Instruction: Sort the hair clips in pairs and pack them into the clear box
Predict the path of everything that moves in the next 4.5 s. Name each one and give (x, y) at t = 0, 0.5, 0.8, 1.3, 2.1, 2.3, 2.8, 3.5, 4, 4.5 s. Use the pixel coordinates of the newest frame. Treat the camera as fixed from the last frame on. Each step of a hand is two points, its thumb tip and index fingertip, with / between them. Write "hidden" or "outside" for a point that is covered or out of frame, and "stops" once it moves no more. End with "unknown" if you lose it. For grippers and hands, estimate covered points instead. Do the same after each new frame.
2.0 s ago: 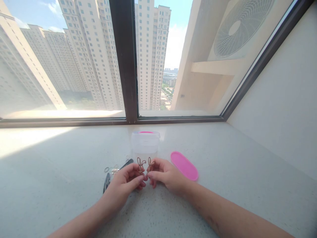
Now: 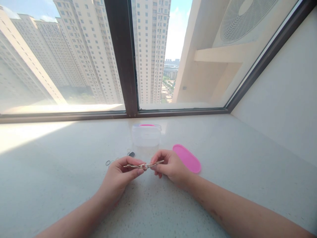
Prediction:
gold bunny-shaped hair clip: (134, 166) (134, 169) (134, 169) (135, 169) (135, 171) (134, 171) (134, 170) (136, 167) (138, 166) (141, 165)
left hand: (144, 169)/(141, 167) (144, 170)/(139, 169) (144, 169)/(139, 170) (144, 170)/(139, 171) (143, 171)/(139, 172) (143, 171)/(139, 172) (143, 170)/(140, 170) (145, 170)/(143, 170) (146, 170)/(147, 168) (147, 172)/(148, 171)

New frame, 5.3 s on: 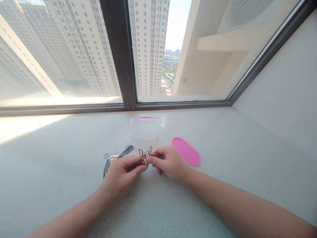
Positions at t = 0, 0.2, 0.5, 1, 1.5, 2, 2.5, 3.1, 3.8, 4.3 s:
left hand: (147, 166)/(153, 164) (146, 166)/(151, 168) (147, 167)/(151, 171) (147, 167)/(151, 173) (147, 164)/(153, 159) (148, 166)/(156, 162) (147, 166)/(154, 162) (149, 167)/(151, 174) (146, 168)/(150, 171) (144, 162)/(147, 150)
right hand: (146, 159)/(151, 165) (146, 161)/(154, 166) (145, 162)/(154, 168) (145, 163)/(153, 168) (147, 159)/(152, 162) (146, 161)/(150, 165) (148, 156)/(150, 165) (147, 157)/(152, 158) (149, 158)/(151, 150) (155, 152)/(149, 150)

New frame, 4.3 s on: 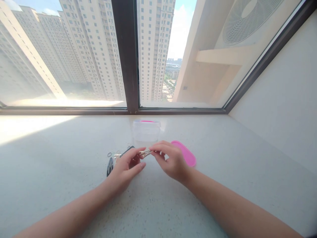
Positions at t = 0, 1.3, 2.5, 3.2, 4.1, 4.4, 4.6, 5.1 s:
gold bunny-shaped hair clip: (145, 154) (148, 143) stops
gold bunny-shaped hair clip: (147, 153) (153, 143) stops
clear plastic box with pink handle: (147, 132) (146, 131) (152, 140) stops
long beige hair clip: (116, 164) (116, 164) (116, 164) (116, 164) hidden hidden hidden (112, 150)
left hand: (144, 161)/(147, 151) (148, 168)/(152, 154) (140, 163)/(145, 145) (121, 143)/(125, 141) (119, 156)/(119, 157) (119, 155)/(123, 151) (118, 156)/(120, 159) (112, 150)/(112, 153)
right hand: (155, 152)/(149, 150) (155, 142)/(151, 133) (168, 129)/(165, 124) (168, 143)/(166, 137) (151, 164)/(146, 162) (151, 164)/(146, 163) (151, 165)/(147, 165) (153, 167)/(150, 170)

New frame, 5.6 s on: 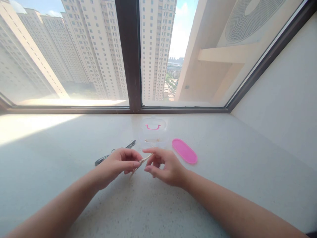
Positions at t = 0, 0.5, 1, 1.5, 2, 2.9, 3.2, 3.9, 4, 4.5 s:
long beige hair clip: (136, 169) (141, 173) (145, 165) (142, 161) (142, 160) (142, 161) (142, 162) (140, 162) (141, 161) (143, 161)
long beige hair clip: (147, 157) (154, 166) (156, 170) (155, 165) (155, 160) stops
left hand: (141, 163)/(142, 164) (142, 164)/(145, 163) (142, 164)/(141, 163) (144, 161)/(146, 161) (146, 164)/(143, 166) (147, 169)/(147, 172) (148, 171)/(142, 172) (148, 172)/(145, 172) (148, 170)/(146, 171) (145, 165)/(147, 170)
right hand: (147, 171)/(142, 157) (151, 157)/(152, 167) (150, 157)/(154, 168) (154, 177)/(153, 172) (151, 168)/(155, 169) (150, 169)/(155, 171) (150, 171)/(154, 174) stops

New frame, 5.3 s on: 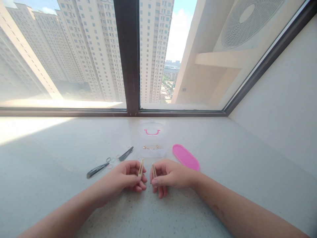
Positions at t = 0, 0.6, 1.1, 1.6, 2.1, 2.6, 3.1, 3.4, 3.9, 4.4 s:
long beige hair clip: (154, 173) (154, 173) (154, 173) (155, 173) (155, 173) (154, 172) (154, 172) (154, 172) (155, 174) (159, 178)
left hand: (145, 180)/(148, 176) (146, 183)/(149, 178) (147, 185)/(150, 180) (147, 190)/(148, 182) (148, 188)/(148, 181) (147, 187)/(149, 179) (147, 187)/(147, 181) (146, 186)/(148, 181) (147, 189)/(147, 183) (147, 188)/(149, 183)
right hand: (152, 186)/(154, 183) (152, 187)/(152, 184) (152, 187)/(152, 183) (152, 187)/(152, 183) (151, 185)/(152, 182) (152, 184)/(151, 182) (151, 185)/(151, 182) (152, 186)/(151, 183) (154, 193)/(151, 184) (156, 197)/(151, 190)

